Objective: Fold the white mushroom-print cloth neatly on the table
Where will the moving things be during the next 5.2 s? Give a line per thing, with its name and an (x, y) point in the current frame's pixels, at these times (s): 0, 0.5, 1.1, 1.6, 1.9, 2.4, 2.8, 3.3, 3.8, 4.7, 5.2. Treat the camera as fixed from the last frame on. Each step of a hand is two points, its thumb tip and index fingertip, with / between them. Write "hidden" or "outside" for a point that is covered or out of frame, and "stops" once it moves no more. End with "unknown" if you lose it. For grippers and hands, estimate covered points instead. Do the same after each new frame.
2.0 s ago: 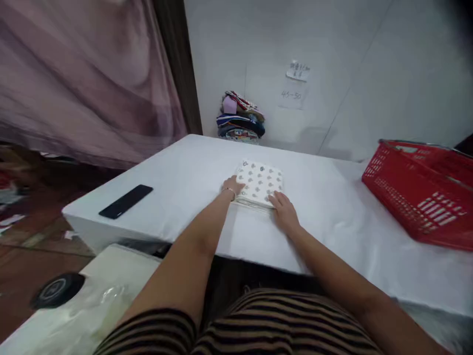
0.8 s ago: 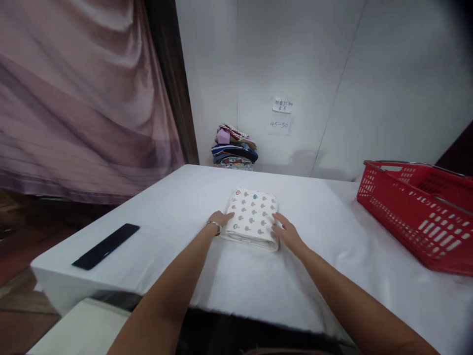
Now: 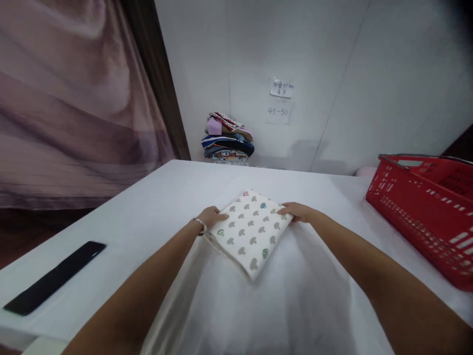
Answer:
white mushroom-print cloth: (250, 229) (278, 247) (272, 237) (278, 233) (278, 234) (281, 234) (279, 232) (274, 233) stops
left hand: (228, 217)/(221, 216) (282, 215)/(284, 209) (242, 206)/(235, 195) (254, 197)/(246, 193) (254, 202)/(246, 198) (273, 276)/(272, 251) (262, 272)/(265, 255) (271, 276)/(267, 255) (275, 247)/(262, 232) (263, 210)/(253, 200) (264, 210)/(254, 200)
right hand: (277, 213)/(276, 209) (297, 292)/(293, 293) (314, 228)/(311, 226) (309, 241)/(311, 242) (309, 241)/(311, 244) (323, 267)/(315, 248) (323, 260)/(309, 248) (320, 267)/(305, 247) (283, 241)/(283, 227) (271, 209)/(276, 200) (270, 206)/(276, 197)

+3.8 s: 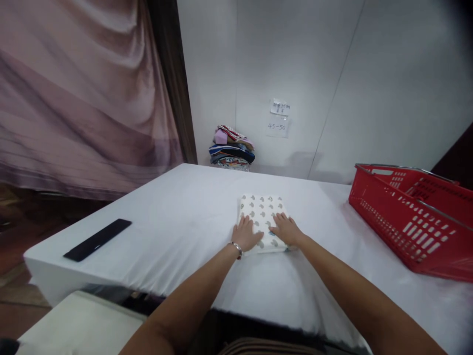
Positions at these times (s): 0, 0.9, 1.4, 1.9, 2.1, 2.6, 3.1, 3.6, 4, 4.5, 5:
left hand: (262, 230)/(254, 220) (256, 205)/(248, 197) (257, 205)/(249, 197) (257, 204)/(250, 197) (255, 202)/(248, 195) (249, 203)/(242, 200) (250, 202)/(242, 196) (252, 202)/(245, 195) (261, 212)/(256, 204) (265, 227)/(263, 219) (250, 225)/(242, 219)
right hand: (270, 227)/(272, 218) (263, 204)/(268, 198) (262, 202)/(268, 196) (264, 210)/(271, 203) (269, 210)/(274, 205) (281, 210)/(283, 210) (279, 202)/(281, 205) (280, 202)/(285, 199) (273, 214)/(276, 207) (275, 230)/(275, 223) (289, 232)/(297, 220)

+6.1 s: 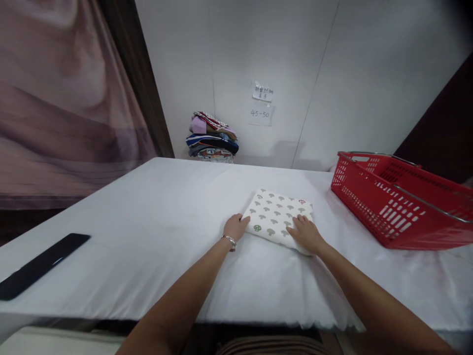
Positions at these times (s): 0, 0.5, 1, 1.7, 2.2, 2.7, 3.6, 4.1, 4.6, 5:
left hand: (248, 217)/(245, 225) (250, 215)/(247, 220) (269, 208)/(265, 200) (263, 201)/(257, 195) (262, 211)/(251, 201) (269, 205)/(263, 198) (269, 205)/(262, 198) (270, 204)/(262, 196) (264, 212)/(258, 205) (263, 221)/(256, 216)
right hand: (289, 228)/(291, 221) (285, 212)/(292, 206) (271, 204)/(276, 197) unknown

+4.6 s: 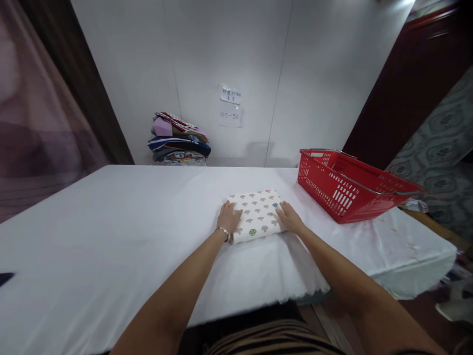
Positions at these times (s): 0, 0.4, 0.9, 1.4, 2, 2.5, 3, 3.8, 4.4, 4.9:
left hand: (241, 210)/(234, 204) (241, 218)/(233, 215) (235, 225)/(233, 220) (229, 215)/(233, 209) (227, 211)/(230, 205) (251, 220)/(254, 216) (249, 220)/(253, 216) unknown
right hand: (277, 211)/(277, 204) (282, 214)/(284, 205) (267, 209)/(266, 202) (259, 226)/(256, 219) (250, 241)/(245, 225) (260, 229)/(258, 219) (284, 208)/(283, 203) (264, 193)/(264, 187) (256, 192)/(258, 189) (283, 201)/(285, 207)

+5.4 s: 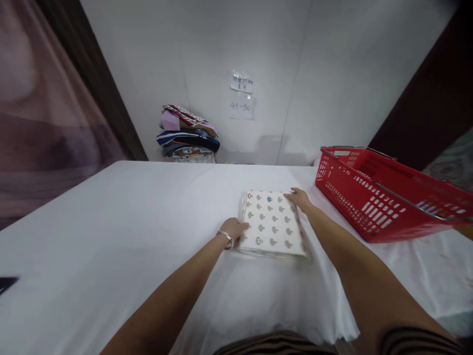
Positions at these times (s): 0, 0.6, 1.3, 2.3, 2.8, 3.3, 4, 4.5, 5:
left hand: (248, 225)/(243, 230) (241, 219)/(243, 223) (241, 208)/(243, 210) (239, 209)/(241, 209) (241, 204)/(240, 209) (241, 201)/(235, 201) (256, 213)/(254, 203) (255, 214)/(253, 203) unknown
right hand: (285, 195)/(290, 190) (249, 211)/(249, 207) (246, 214)/(244, 214) (248, 219)/(245, 217) (243, 232)/(239, 223) (235, 279)/(231, 260) (268, 235)/(263, 224) (267, 215)/(270, 204) (265, 202)/(267, 194)

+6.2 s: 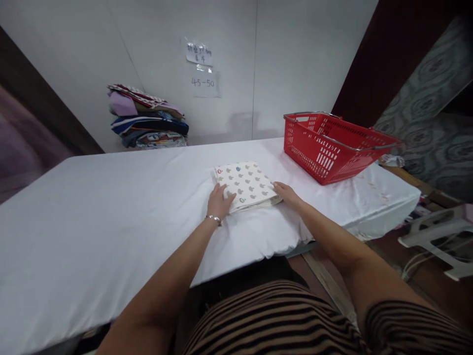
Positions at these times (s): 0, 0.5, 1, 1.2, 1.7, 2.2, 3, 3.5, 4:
white mushroom-print cloth: (245, 185) (245, 185) (246, 185) (247, 184) (246, 183) (246, 183) (246, 183) (247, 177) (245, 173)
left hand: (234, 197)/(227, 187) (237, 202)/(238, 202) (238, 203)/(240, 203) (239, 204)/(240, 203) (245, 196)/(240, 203) (248, 181)/(243, 175) (259, 174)/(255, 167) (253, 162)/(244, 162) (250, 158)/(241, 159)
right hand: (273, 184)/(272, 184) (278, 195)/(275, 190) (274, 201)/(274, 196) (274, 200)/(275, 195) (272, 195)/(273, 190) (272, 195)/(269, 191) (271, 199)/(273, 198) (274, 191)/(269, 189) (272, 188)/(271, 190)

